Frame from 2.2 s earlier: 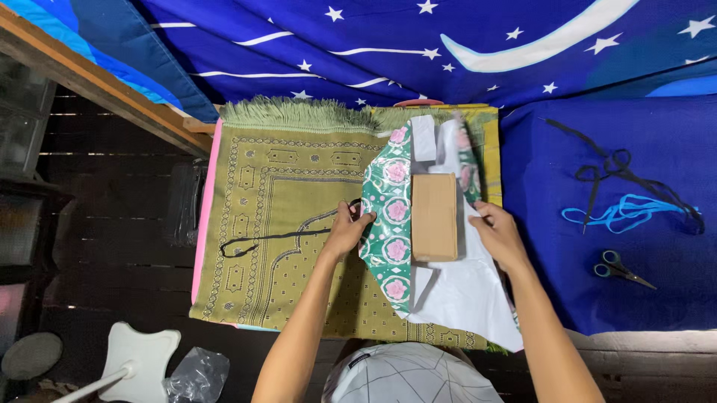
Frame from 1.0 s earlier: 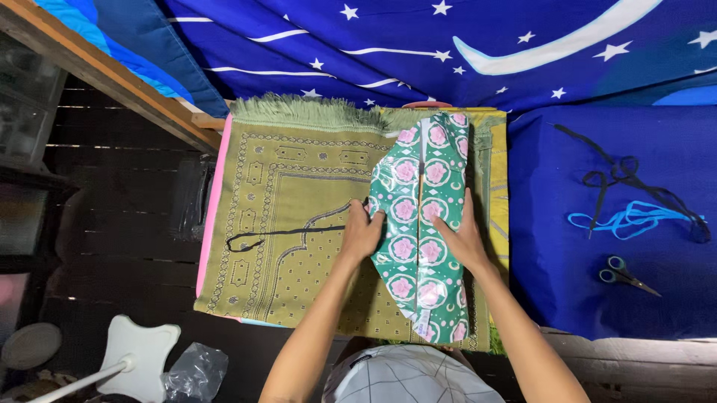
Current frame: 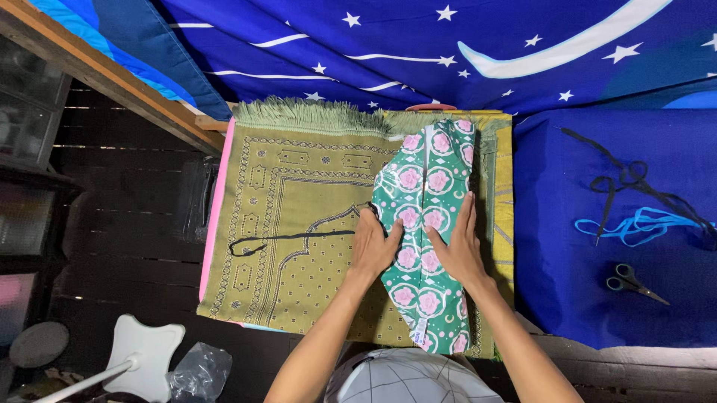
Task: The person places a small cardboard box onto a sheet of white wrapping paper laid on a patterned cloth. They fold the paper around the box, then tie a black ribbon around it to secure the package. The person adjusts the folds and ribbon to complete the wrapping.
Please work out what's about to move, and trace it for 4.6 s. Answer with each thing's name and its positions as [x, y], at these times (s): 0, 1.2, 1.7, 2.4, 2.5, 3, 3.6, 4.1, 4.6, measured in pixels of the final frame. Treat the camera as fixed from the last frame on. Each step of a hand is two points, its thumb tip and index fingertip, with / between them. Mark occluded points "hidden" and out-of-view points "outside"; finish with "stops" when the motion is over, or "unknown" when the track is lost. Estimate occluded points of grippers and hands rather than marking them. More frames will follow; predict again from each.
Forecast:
green floral wrapping paper: [425, 233] [489, 243] [528, 246] [549, 246] [548, 247] [547, 246] [451, 240] [421, 248] [418, 248]
black ribbon: [307, 235] [355, 234] [388, 244] [402, 245] stops
left hand: [400, 222]/[377, 221] [461, 229]/[434, 221] [497, 232]/[468, 220] [516, 231]/[476, 195] [517, 229]/[479, 200] [513, 231]/[485, 203] [424, 232]/[393, 206] [395, 244]/[366, 217] [393, 242]/[365, 214]
right hand: [429, 228]/[471, 193] [476, 250]/[548, 205] [515, 253]/[597, 209] [536, 254]/[624, 208] [537, 254]/[624, 208] [535, 255]/[621, 208] [442, 252]/[499, 198] [412, 261]/[464, 211] [411, 261]/[468, 212]

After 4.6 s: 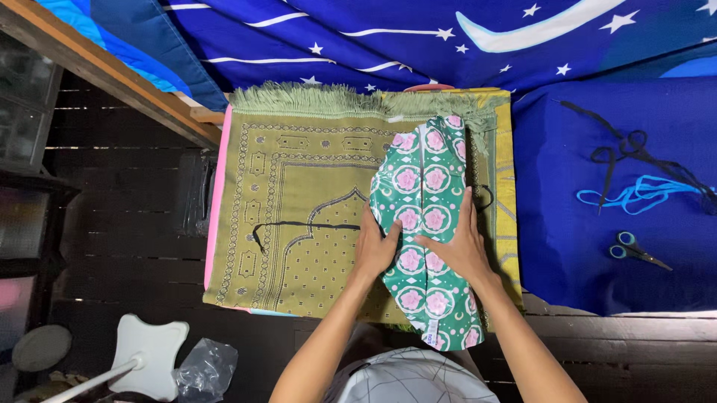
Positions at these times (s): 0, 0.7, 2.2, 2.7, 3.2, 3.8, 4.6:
small cardboard box: hidden [440, 224] hidden hidden hidden [426, 216] hidden
black ribbon: [345, 226] [359, 229] [368, 232] [367, 230] [365, 230] [374, 220] [376, 208]
left hand: [399, 222]/[369, 196] [353, 237]/[353, 214] [438, 211]/[400, 199] [435, 212]/[397, 199] [436, 212]/[397, 199] [448, 222]/[403, 206] [443, 223]/[399, 196]
right hand: [417, 241]/[473, 189] [485, 219]/[476, 208] [433, 232]/[471, 193] [480, 227]/[473, 210] [479, 224]/[479, 222] [474, 227]/[480, 225] [493, 224]/[500, 224]

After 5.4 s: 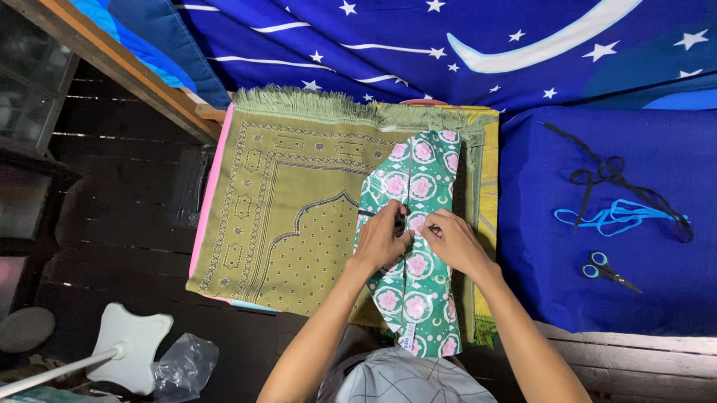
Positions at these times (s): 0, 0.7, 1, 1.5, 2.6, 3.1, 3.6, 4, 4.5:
black ribbon: [401, 222] [407, 221] [406, 220] [411, 229] [413, 221] [416, 219] [414, 220] [410, 220] [410, 227]
left hand: [412, 234]/[403, 212] [394, 222]/[404, 218] [389, 226]/[398, 221] [404, 236]/[406, 228] [408, 226]/[407, 219] [405, 230]/[408, 225] [402, 230]/[405, 227] [401, 230]/[408, 223] [392, 232]/[402, 222]
right hand: [423, 228]/[429, 229] [426, 228]/[419, 222] [420, 224]/[418, 208] [422, 215]/[422, 212] [422, 228]/[419, 204] [424, 223]/[425, 200] [410, 236]/[418, 233] [413, 234]/[419, 233] [427, 234]/[429, 232]

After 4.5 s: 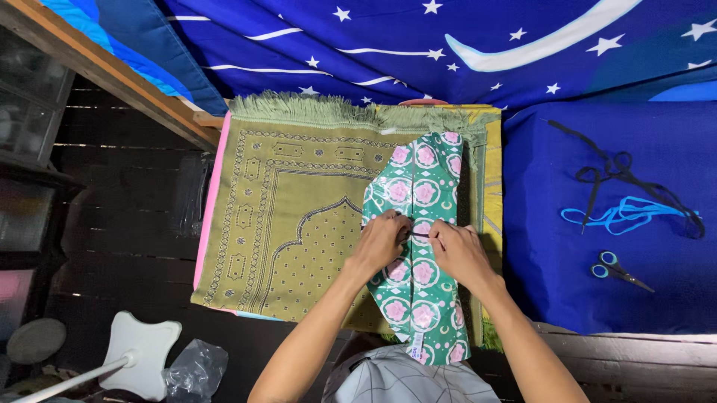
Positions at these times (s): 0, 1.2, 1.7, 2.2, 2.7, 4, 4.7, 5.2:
black ribbon: [416, 233] [418, 232] [431, 231] [433, 231] [441, 234] [447, 230] [432, 234] [433, 235]
left hand: [397, 238]/[407, 228] [395, 247]/[407, 226] [415, 243]/[416, 227] [416, 236]/[415, 231] [437, 237]/[427, 230] [432, 242]/[434, 232] [421, 237]/[421, 220] [415, 243]/[421, 229]
right hand: [434, 240]/[436, 238] [444, 239]/[442, 238] [444, 239]/[444, 238] [445, 240]/[445, 240] [451, 240]/[452, 240] [453, 243]/[449, 234] [446, 240]/[445, 237] [449, 242]/[443, 238]

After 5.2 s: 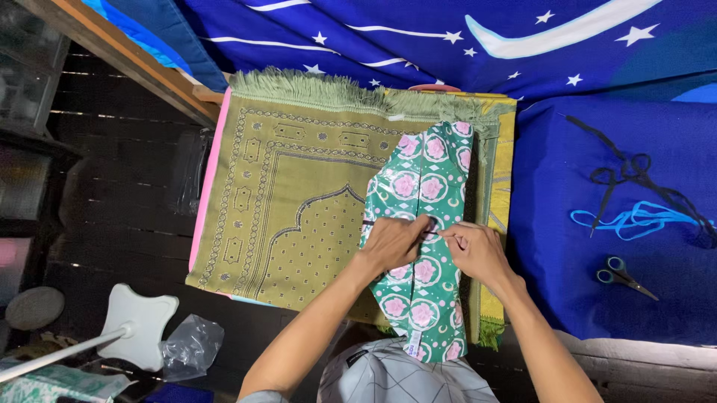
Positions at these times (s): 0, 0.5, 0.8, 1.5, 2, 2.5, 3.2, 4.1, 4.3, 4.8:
left hand: [414, 238]/[421, 224] [418, 241]/[436, 232] [418, 240]/[434, 232] [416, 242]/[433, 234] [419, 242]/[432, 234] [417, 239]/[431, 233] [419, 240]/[433, 233] stops
right hand: [449, 238]/[443, 234] [449, 230]/[449, 230] [464, 220]/[456, 209] [443, 240]/[437, 219] [452, 239]/[441, 218] [456, 226]/[446, 210] [449, 240]/[448, 229] [448, 236]/[448, 231] [455, 238]/[450, 235] [451, 232]/[448, 225]

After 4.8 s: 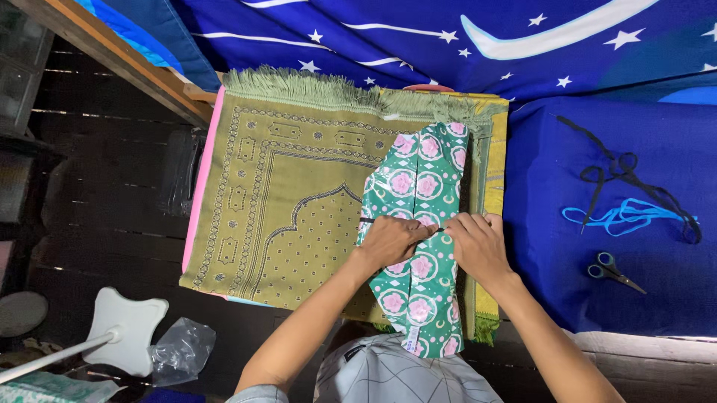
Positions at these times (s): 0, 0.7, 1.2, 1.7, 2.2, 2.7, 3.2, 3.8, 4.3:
right hand: [450, 229]/[447, 222] [449, 236]/[451, 230] [449, 236]/[450, 229] [446, 238]/[448, 237] [447, 233]/[453, 239] [451, 231]/[449, 230] [448, 238]/[450, 236] [437, 236]/[439, 235] [433, 240]/[439, 240]

